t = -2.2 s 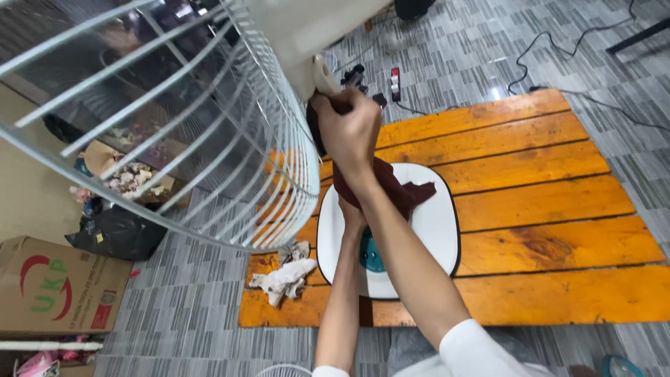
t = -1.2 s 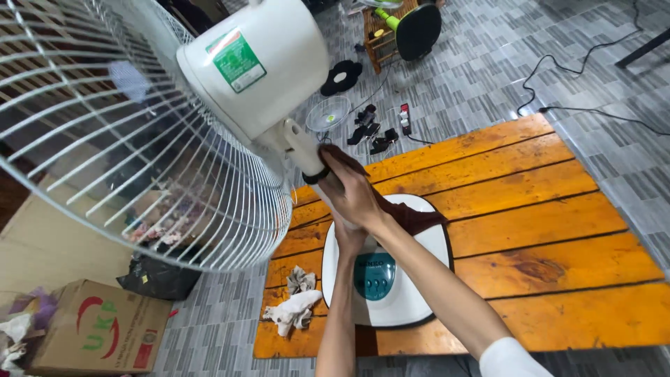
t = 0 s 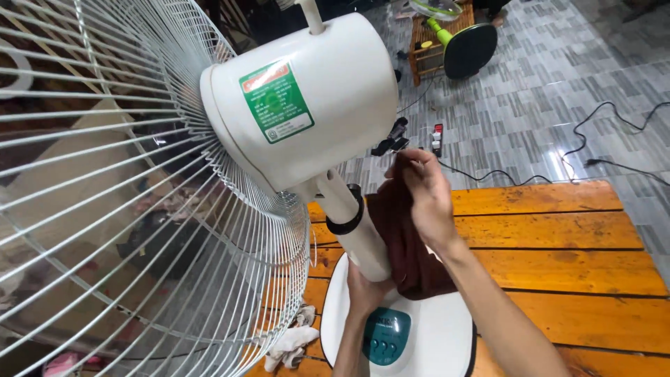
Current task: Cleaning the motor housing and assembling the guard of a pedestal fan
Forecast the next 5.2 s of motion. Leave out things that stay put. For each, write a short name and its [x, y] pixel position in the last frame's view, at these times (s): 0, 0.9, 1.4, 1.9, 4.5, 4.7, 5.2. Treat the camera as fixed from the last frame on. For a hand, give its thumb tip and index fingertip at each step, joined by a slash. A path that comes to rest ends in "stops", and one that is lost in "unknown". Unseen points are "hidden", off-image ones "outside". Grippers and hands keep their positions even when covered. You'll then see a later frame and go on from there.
white pedestal fan: [344, 220] [346, 218] [340, 226] [328, 217] [144, 185] [142, 186] [127, 182]
maroon cloth: [403, 236] [405, 291] [382, 336] [364, 325] [321, 260] [332, 308] [312, 274]
left hand: [398, 280]/[368, 243] [393, 234]/[360, 218] [386, 259]/[350, 231] [372, 255]/[340, 223] [99, 246]/[73, 195] [88, 252]/[71, 202] [76, 238]/[59, 193]
right hand: [407, 174]/[402, 155] [324, 231]/[343, 202] [310, 233]/[336, 214] [298, 234]/[326, 214] [308, 156]/[328, 156] [279, 199]/[310, 155] [242, 213]/[283, 168]

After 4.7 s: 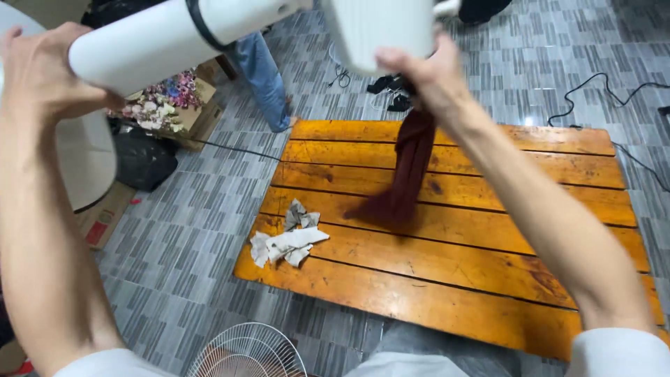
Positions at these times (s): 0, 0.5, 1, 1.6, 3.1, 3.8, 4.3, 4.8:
white pedestal fan: [204, 26] [174, 24] [320, 79] [449, 159] [466, 190] [467, 199] [489, 195] [429, 183]
maroon cloth: [406, 178] [386, 161] [500, 238] [613, 318] [576, 347] [574, 366] [461, 252] [461, 252]
black power cord: [239, 150] [239, 150] [239, 150] [239, 150] [239, 150] [239, 150] [239, 150] [230, 186]
left hand: [114, 106]/[98, 40] [91, 93]/[74, 32] [192, 116]/[218, 67] [342, 160]/[365, 137] [372, 183]/[390, 152] [373, 179]/[385, 155] [390, 179]/[405, 148] [205, 159]/[204, 159]
right hand: [382, 55]/[403, 25] [323, 73]/[355, 44] [497, 112]/[484, 153] [638, 215]/[611, 237] [575, 286]/[589, 287] [555, 298]/[581, 303] [500, 259]/[534, 238] [403, 203]/[409, 159]

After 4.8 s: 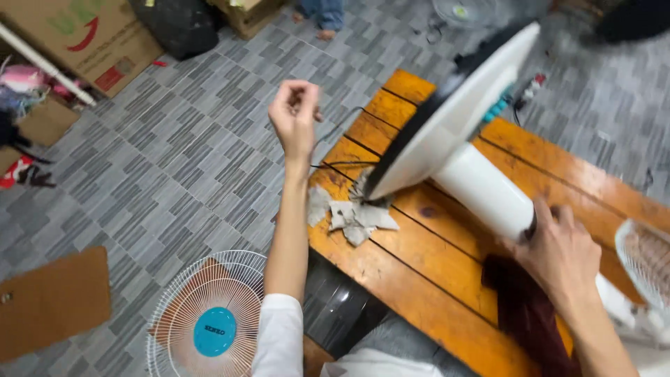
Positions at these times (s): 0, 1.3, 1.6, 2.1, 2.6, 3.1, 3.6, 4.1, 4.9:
white pedestal fan: [532, 225] [529, 222] [552, 233] [594, 255] [594, 255] [594, 255] [594, 249] [596, 247] [580, 247]
maroon cloth: [529, 312] [529, 312] [529, 312] [577, 338] outside [506, 289] [516, 297] [529, 306] [516, 303]
black power cord: [327, 136] [320, 141] [314, 150] hidden hidden hidden hidden hidden hidden
left hand: [320, 97]/[321, 97] [329, 103]/[329, 112] [328, 121]/[327, 126] [475, 250]/[470, 236] outside [534, 279]/[539, 272] [648, 362]/[593, 359] outside/[621, 348] outside/[594, 367]
right hand: [505, 240]/[539, 198] [511, 225]/[544, 187] [511, 229]/[543, 188] outside outside outside outside outside outside

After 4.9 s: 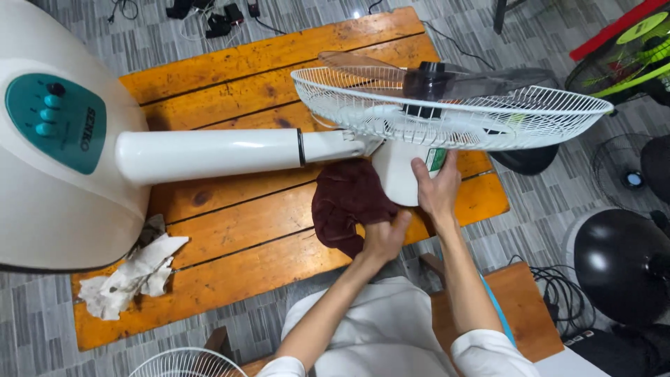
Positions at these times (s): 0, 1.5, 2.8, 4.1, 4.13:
white pedestal fan: [300, 148] [304, 144] [305, 142] [310, 131] [309, 131]
maroon cloth: [348, 201] [335, 180] [340, 177] stops
left hand: [407, 213]/[398, 207] [352, 154]/[336, 151] [354, 158]/[350, 148] [379, 160]/[362, 130] [379, 157]/[362, 126]
right hand: [414, 161]/[445, 136] [413, 159]/[444, 135] [418, 157]/[447, 134] [432, 154]/[446, 136] [433, 155]/[445, 136]

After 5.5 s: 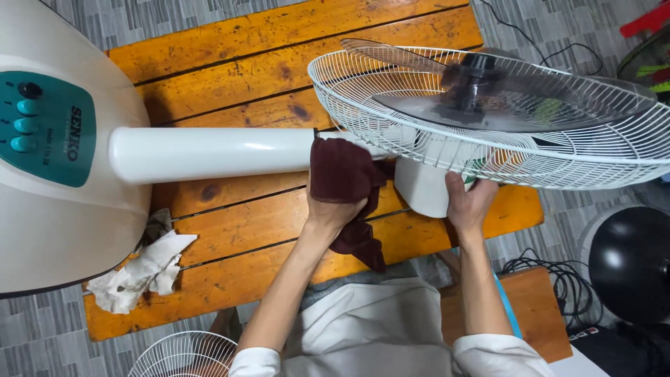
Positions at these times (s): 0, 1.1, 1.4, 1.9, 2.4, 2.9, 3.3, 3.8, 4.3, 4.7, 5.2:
white pedestal fan: [316, 149] [309, 151] [305, 155] [306, 153] [302, 152] [313, 154] [326, 158] [330, 161] [329, 158] [326, 162] [319, 162]
maroon cloth: [348, 186] [364, 212] [354, 195] [356, 210] [364, 231] [359, 222] [352, 224] [344, 201] [346, 212] [355, 234] [357, 238]
left hand: [381, 179]/[368, 163] [389, 158]/[383, 156] [352, 164]/[345, 162] [362, 160]/[358, 156] [370, 162]/[361, 150] [365, 157]/[365, 153] [361, 154]/[365, 151] [332, 164]/[337, 156] [357, 151]/[363, 142] [378, 150]/[371, 150] [373, 150]/[372, 151]

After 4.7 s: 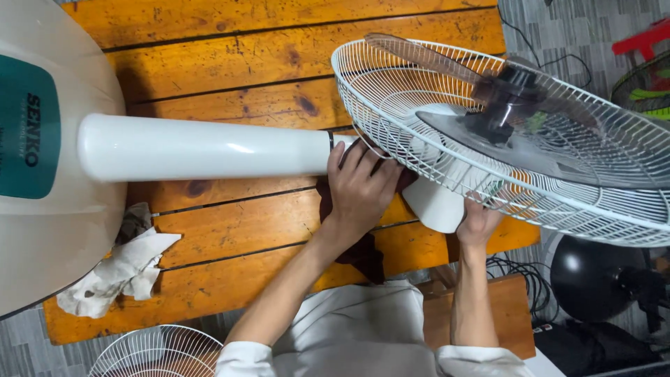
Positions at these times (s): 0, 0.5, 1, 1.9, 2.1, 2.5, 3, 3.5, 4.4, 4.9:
white pedestal fan: [332, 152] [323, 151] [325, 143] [321, 148] [329, 159] [329, 155] [313, 149] [318, 144] [355, 176] [347, 177]
maroon cloth: [361, 246] [361, 250] [374, 247] [369, 230] [374, 233] [383, 246] [380, 241] [393, 227] [390, 261] [385, 257]
left hand: [403, 158]/[395, 157] [397, 157]/[395, 159] [410, 152]/[407, 153] [372, 165]/[376, 156] [377, 172]/[380, 161] [333, 237]/[336, 223] [380, 172]/[388, 160] [394, 174]/[392, 171] [412, 187]/[421, 182] [371, 202]/[386, 201]
right hand: [467, 195]/[485, 171] [463, 197]/[482, 173] [462, 194]/[482, 173] [450, 199]/[465, 192] [454, 198]/[474, 188] [452, 202]/[468, 196] [452, 198]/[452, 211] [442, 187]/[454, 185] [454, 202]/[487, 176] [450, 204]/[489, 174]

